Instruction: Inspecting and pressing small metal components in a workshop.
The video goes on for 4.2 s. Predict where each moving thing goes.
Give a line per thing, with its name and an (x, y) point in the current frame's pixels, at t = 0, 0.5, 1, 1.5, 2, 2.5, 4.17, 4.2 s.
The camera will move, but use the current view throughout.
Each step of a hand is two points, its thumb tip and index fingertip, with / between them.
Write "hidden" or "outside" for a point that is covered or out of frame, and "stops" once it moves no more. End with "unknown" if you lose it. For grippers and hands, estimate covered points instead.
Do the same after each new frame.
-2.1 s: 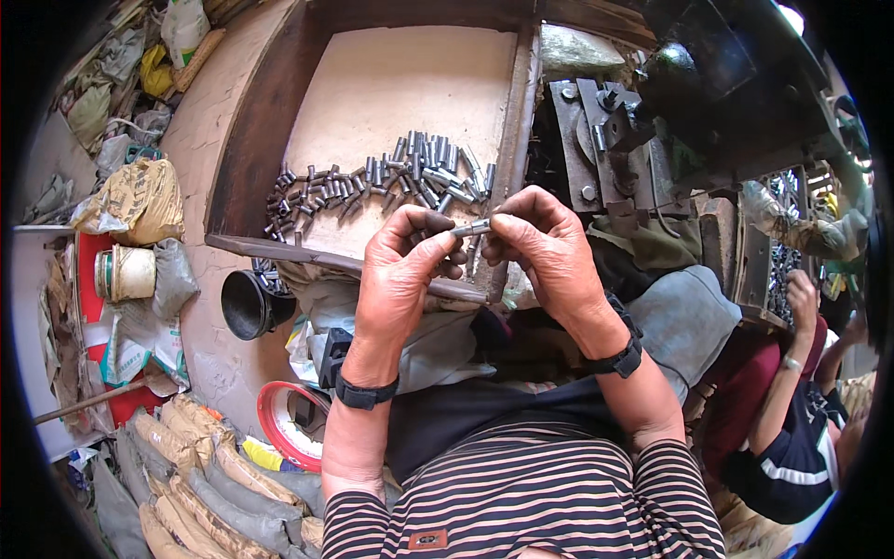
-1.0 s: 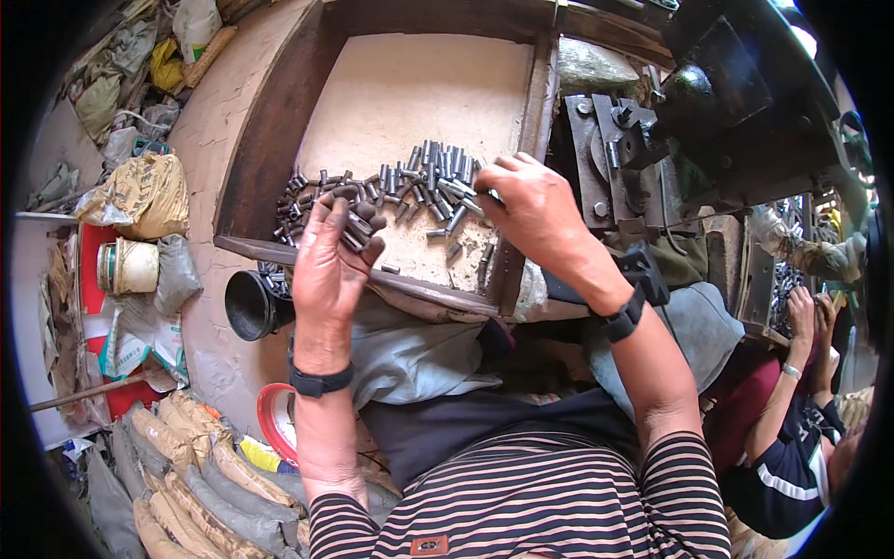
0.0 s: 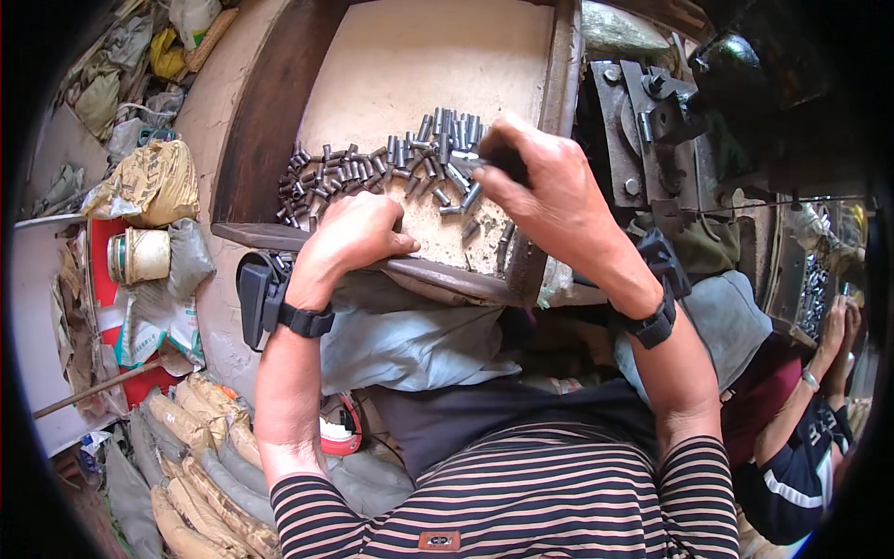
bunch of small metal pins: (408, 219) (435, 224) (536, 259) (580, 266) (599, 291) hidden (287, 468) (298, 467)
short steel sleeve: hidden (499, 229) (584, 244) (623, 249) (625, 275) hidden hidden hidden
left hand: (409, 242)/(388, 229) (440, 220)/(444, 191) (531, 241)/(533, 220) (581, 238)/(582, 229) (610, 266)/(607, 258) (683, 333)/(669, 325) (271, 467)/(273, 454) (283, 468)/(285, 457)
right hand: (485, 172)/(495, 152) (519, 232)/(516, 225) (605, 250)/(600, 240) (645, 258)/(644, 247) (638, 285)/(638, 279) (687, 331)/(688, 317) (362, 456)/(352, 436) (360, 457)/(350, 437)

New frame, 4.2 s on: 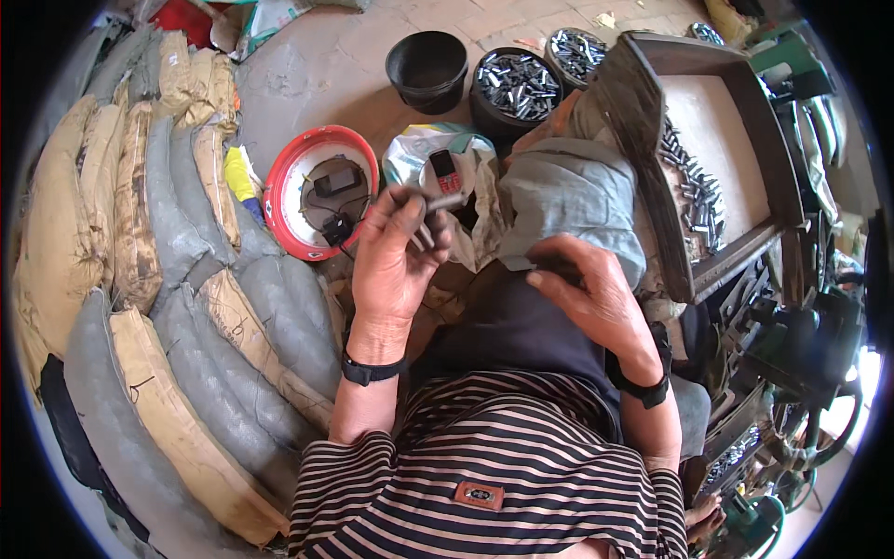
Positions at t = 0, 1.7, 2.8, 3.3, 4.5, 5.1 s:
cloth-wrapped press handwheel: (782, 439) (782, 439) (775, 459) (780, 458) (779, 449) (784, 457)
bunch of small metal pins: (429, 221) hidden (758, 281) (750, 287) hidden (751, 284)
right hand: (537, 280)/(539, 255) (724, 369)/(725, 355) (790, 459)/(789, 453) (800, 444)/(799, 443) (788, 439)/(786, 439) (800, 443)/(798, 442)

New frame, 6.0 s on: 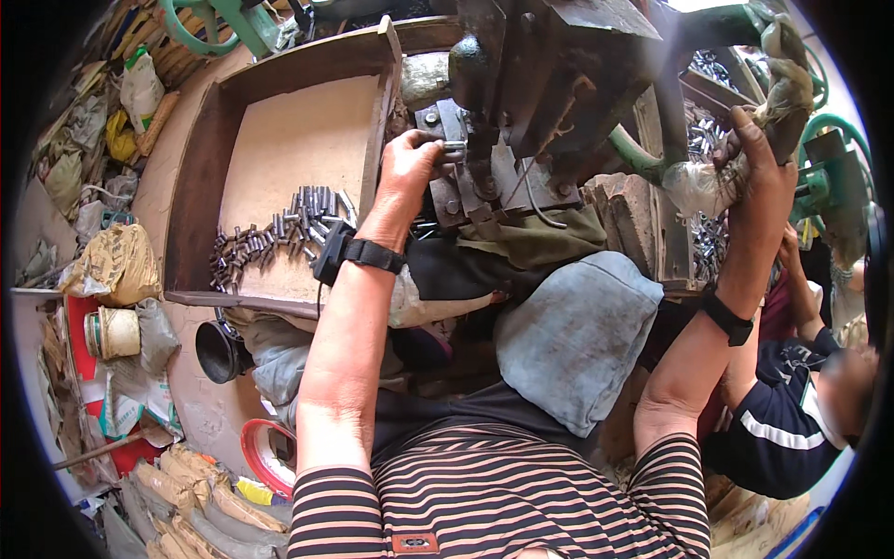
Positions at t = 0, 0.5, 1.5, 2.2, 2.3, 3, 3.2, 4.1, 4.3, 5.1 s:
cloth-wrapped press handwheel: (749, 159) (745, 158) (720, 185) (659, 175) stops
bunch of small metal pins: hidden hidden hidden hidden hidden (285, 250) (281, 250) (316, 254) (316, 254) (249, 253)
short steel sleeve: hidden hidden hidden hidden hidden hidden (348, 218) (339, 235) (338, 239) hidden
left hand: (441, 139)/(443, 138) (457, 137)/(452, 140) (331, 162)/(327, 162) (322, 261)/(314, 243) (318, 258)/(309, 242) (289, 246)/(289, 247) (282, 244)/(284, 244) (310, 248)/(313, 241) (313, 250)/(316, 242) (232, 234)/(248, 232)
right hand: (738, 114)/(735, 113) (725, 132)/(726, 132) (687, 188)/(697, 178) (374, 242)/(386, 227) (355, 241)/(361, 227) (356, 229)/(357, 226) (342, 226)/(347, 214) (351, 219)/(357, 224) (355, 225)/(358, 226) (314, 286)/(317, 277)

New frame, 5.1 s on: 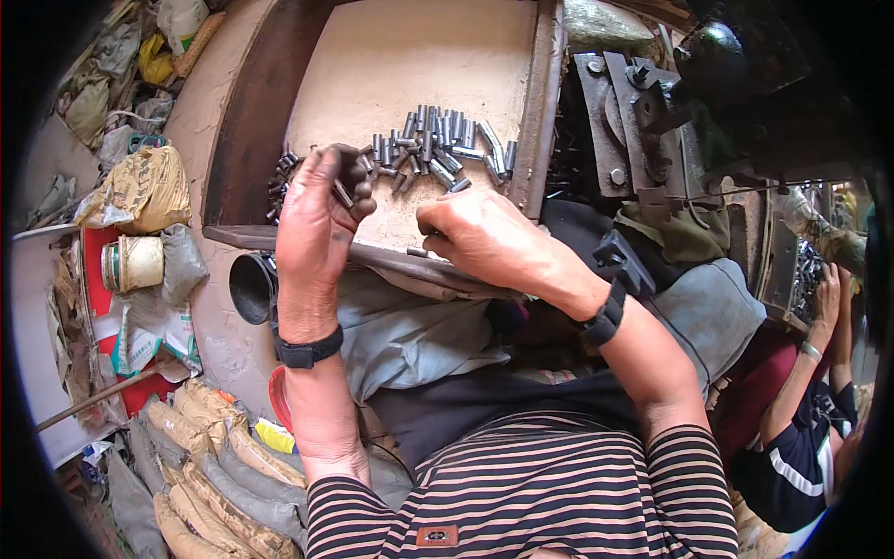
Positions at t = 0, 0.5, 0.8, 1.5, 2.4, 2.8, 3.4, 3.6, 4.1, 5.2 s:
bunch of small metal pins: (349, 182) (366, 178) (404, 186) (374, 184) (368, 181) (368, 182) (362, 180) (368, 178) (370, 179) (408, 200)
left hand: (325, 152)/(350, 152) (379, 183)/(379, 185) (401, 170)/(411, 162) (375, 172)/(382, 152) (358, 162)/(366, 154) (356, 168)/(358, 159) (355, 170)/(357, 158) (355, 167)/(359, 157) (357, 169)/(360, 159) (400, 184)/(404, 175)
right hand: (434, 236)/(438, 225) (427, 233)/(422, 224) (432, 161)/(436, 159) (463, 141)/(464, 117) (450, 151)/(450, 129) (449, 143)/(449, 125) (475, 106)/(482, 95) (475, 116)/(483, 97) (493, 157)/(494, 151) (466, 172)/(461, 165)

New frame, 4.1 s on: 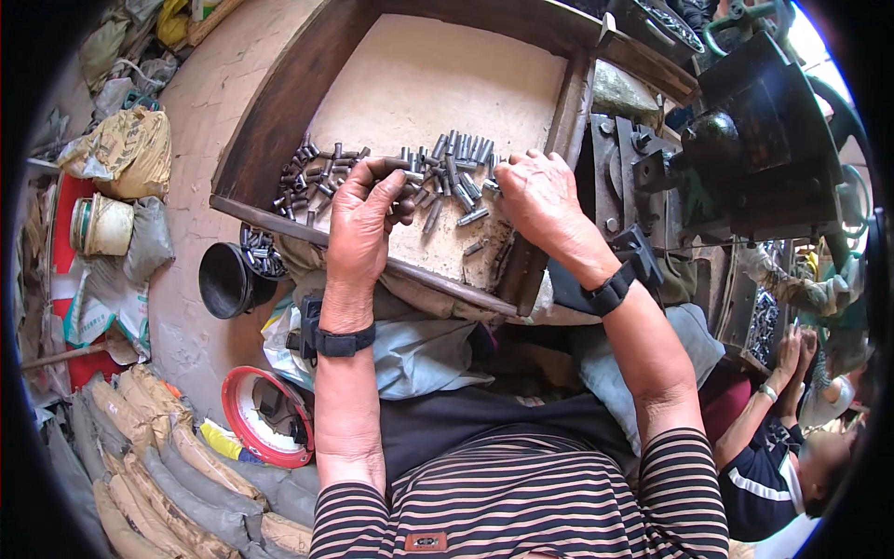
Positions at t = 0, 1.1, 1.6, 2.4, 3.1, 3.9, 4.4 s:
bunch of small metal pins: (405, 187) (443, 214) (445, 218) (457, 249) (354, 196) (388, 186) (408, 180)
short steel sleeve: hidden (483, 198) (482, 206) (481, 235) hidden hidden hidden
short steel sleeve: hidden hidden hidden hidden hidden (507, 188) (531, 199)
left hand: (396, 175)/(399, 166) (440, 197)/(443, 190) (441, 200)/(442, 194) (460, 235)/(460, 222) (342, 168)/(351, 161) (388, 166)/(378, 156) (411, 158)/(412, 160)
right hand: (509, 191)/(510, 186) (501, 199)/(495, 192) (506, 211)/(498, 203) (502, 241)/(496, 233) (465, 178)/(455, 153) (515, 179)/(520, 171) (553, 198)/(545, 196)

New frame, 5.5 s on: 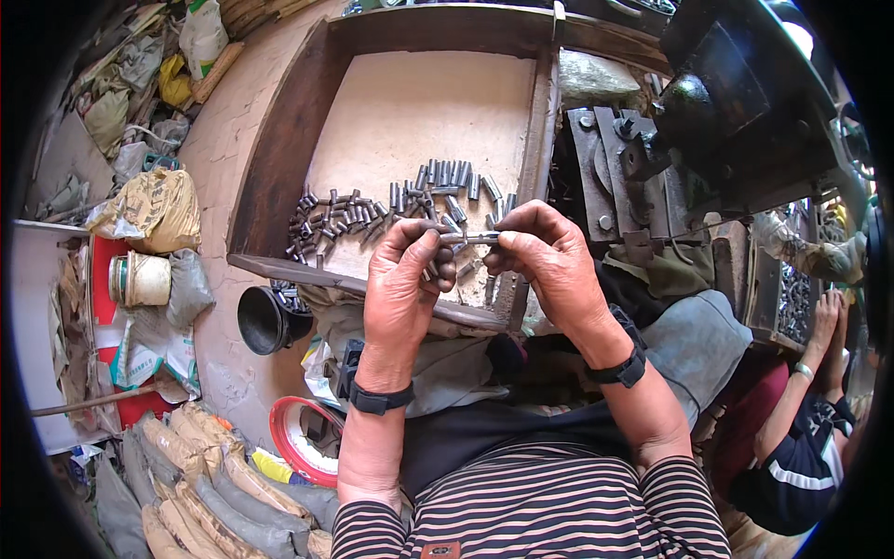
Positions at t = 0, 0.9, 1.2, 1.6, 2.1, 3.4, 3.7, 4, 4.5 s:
bunch of small metal pins: (439, 253) (437, 268) (435, 288) (414, 261) (391, 191) (464, 254) (498, 254) (527, 261) (535, 270)
short steel sleeve: (483, 239) (472, 259) (466, 281) (423, 259) hidden hidden hidden hidden hidden
short steel sleeve: hidden hidden hidden hidden hidden (505, 229) (535, 236) (562, 242) (564, 246)
left hand: (429, 233)/(431, 230) (455, 256)/(458, 249) (450, 276)/(454, 266) (397, 237)/(410, 237) (399, 186)/(396, 183) (457, 231)/(460, 223) (491, 226)/(489, 224) (519, 227)/(517, 228) (523, 230)/(523, 234)
right hand: (505, 235)/(502, 228) (493, 264)/(492, 258) (484, 281)/(477, 278) (462, 245)/(462, 235) (441, 198)/(438, 188) (522, 213)/(521, 232) (555, 219)/(549, 240) (587, 230)/(577, 246) (588, 251)/(583, 262)

